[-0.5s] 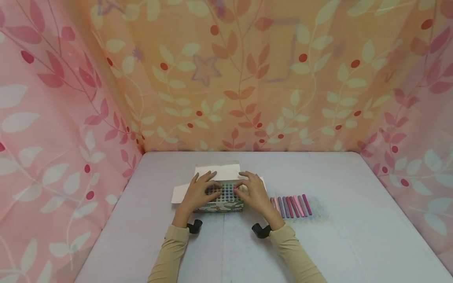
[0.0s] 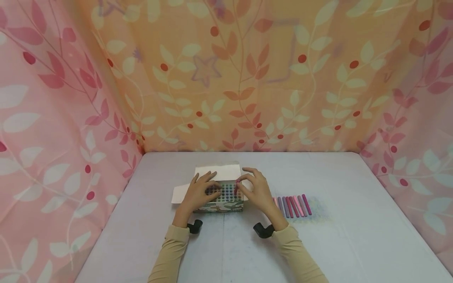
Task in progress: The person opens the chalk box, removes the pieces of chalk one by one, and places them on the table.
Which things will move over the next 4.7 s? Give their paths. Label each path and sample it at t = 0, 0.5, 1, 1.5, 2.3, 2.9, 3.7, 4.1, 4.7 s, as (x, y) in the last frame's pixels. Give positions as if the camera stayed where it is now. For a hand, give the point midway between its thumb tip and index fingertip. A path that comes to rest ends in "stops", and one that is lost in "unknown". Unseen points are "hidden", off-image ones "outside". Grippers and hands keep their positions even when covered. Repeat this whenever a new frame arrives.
magenta chalk stick: (237, 189) (248, 184) (262, 183) (276, 182) (298, 190) (309, 197) (316, 205) stops
right hand: (237, 184) (250, 178) (264, 177) (279, 176) (301, 183) (311, 188) (315, 196) (312, 200) (312, 201)

